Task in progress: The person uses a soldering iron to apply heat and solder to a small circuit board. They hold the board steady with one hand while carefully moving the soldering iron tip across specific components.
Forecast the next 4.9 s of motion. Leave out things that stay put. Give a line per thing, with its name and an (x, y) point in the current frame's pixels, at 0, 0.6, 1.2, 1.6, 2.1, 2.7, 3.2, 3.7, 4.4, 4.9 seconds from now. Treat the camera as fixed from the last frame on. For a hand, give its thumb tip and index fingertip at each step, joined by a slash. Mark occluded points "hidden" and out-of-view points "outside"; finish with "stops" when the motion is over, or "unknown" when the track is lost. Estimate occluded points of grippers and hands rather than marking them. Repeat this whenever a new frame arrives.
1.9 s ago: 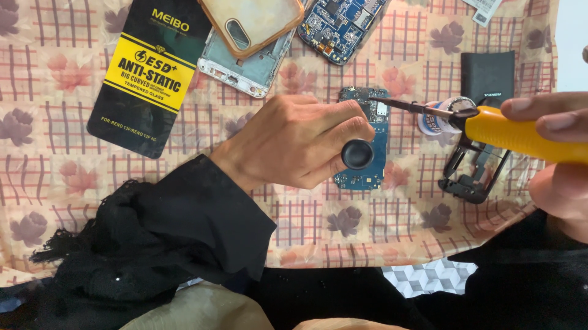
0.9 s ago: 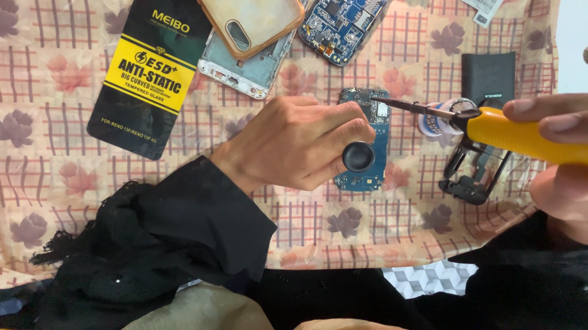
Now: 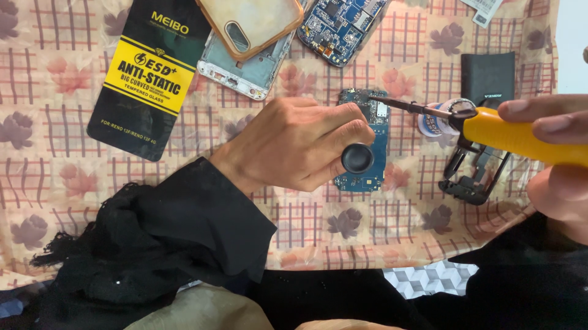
right hand: (524, 178)/(527, 148) (543, 181)/(536, 136) (544, 181)/(532, 128) (534, 184)/(533, 133) (534, 169)/(532, 131) (523, 148)/(533, 127) (518, 160)/(526, 149) (514, 160)/(531, 148) (520, 159)/(533, 153) (516, 156)/(529, 159)

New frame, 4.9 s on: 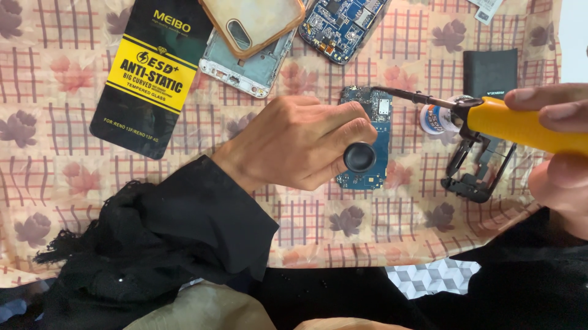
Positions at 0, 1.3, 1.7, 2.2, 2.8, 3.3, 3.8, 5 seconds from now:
yellow-handled soldering iron: (503, 119) (508, 120) (511, 120) (509, 121) (506, 122) (507, 122) (506, 123) (518, 128)
right hand: (519, 154)/(532, 157) (537, 134)/(541, 138) (550, 135)/(547, 131) (546, 142)/(543, 138) (547, 145)/(548, 133) (545, 143)/(542, 137) (542, 139)/(546, 128) (547, 137)/(558, 122)

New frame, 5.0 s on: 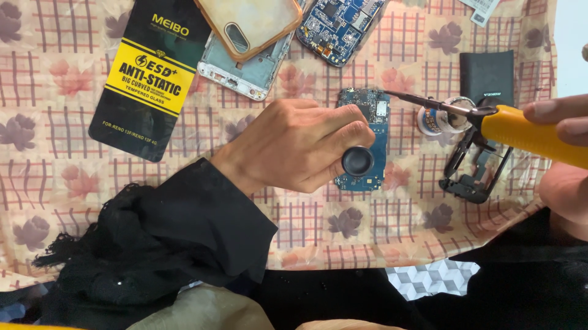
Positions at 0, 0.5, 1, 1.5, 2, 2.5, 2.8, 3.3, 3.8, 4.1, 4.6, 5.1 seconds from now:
yellow-handled soldering iron: (515, 129) (512, 130) (512, 130) (499, 135) (487, 132) (489, 131) (487, 132) (487, 132) (488, 133) (490, 135) (487, 135) (484, 138)
screwdriver with round black cap: (357, 161) (359, 162) (358, 163) (346, 145) (349, 153) stops
right hand: (545, 138)/(556, 123) (562, 133)/(550, 124) (560, 151)/(549, 133) (520, 153)/(546, 134) (545, 189)/(529, 137) (536, 190)/(531, 148) (552, 191)/(533, 140) (536, 192)/(527, 154) (544, 188)/(532, 137) (519, 177)/(527, 156) (515, 176)/(530, 155) (523, 191)/(534, 173)

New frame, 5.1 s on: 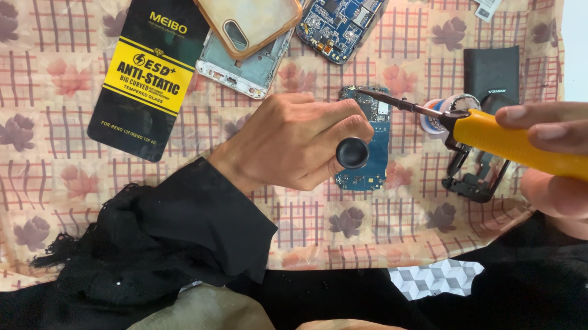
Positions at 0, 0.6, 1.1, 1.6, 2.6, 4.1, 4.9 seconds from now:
screwdriver with round black cap: (352, 153) (355, 151) (355, 151) (353, 151) (353, 152) (349, 144) (346, 143)
right hand: (529, 190)/(540, 172) (506, 179)/(529, 163) (504, 175)/(528, 164) (505, 169)/(533, 177) (515, 169)/(538, 149) (499, 168)/(529, 183) (509, 176)/(533, 168)

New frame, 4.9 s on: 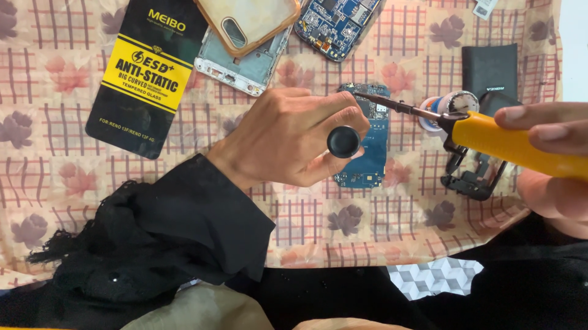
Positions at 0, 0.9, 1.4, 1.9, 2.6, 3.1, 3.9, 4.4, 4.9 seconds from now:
right hand: (508, 175)/(531, 167) (497, 171)/(531, 184) (501, 175)/(533, 187) (498, 180)/(522, 157) (508, 179)/(529, 159) (497, 165)/(524, 162) (502, 174)/(530, 149) (490, 182)/(524, 169) (499, 178)/(532, 173)

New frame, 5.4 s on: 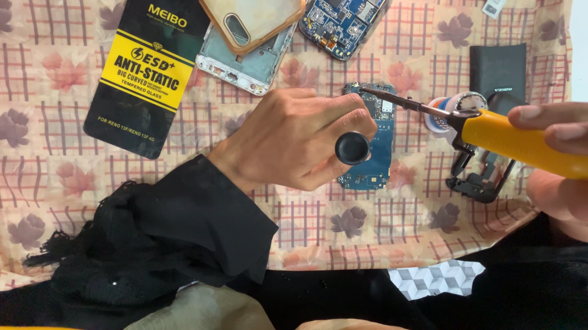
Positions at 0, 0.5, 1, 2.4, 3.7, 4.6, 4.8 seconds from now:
right hand: (504, 170)/(539, 146) (521, 176)/(541, 158) (515, 183)/(548, 157) (516, 166)/(550, 141) (535, 155)/(558, 142) (541, 160)/(560, 142) (537, 160)/(559, 143)

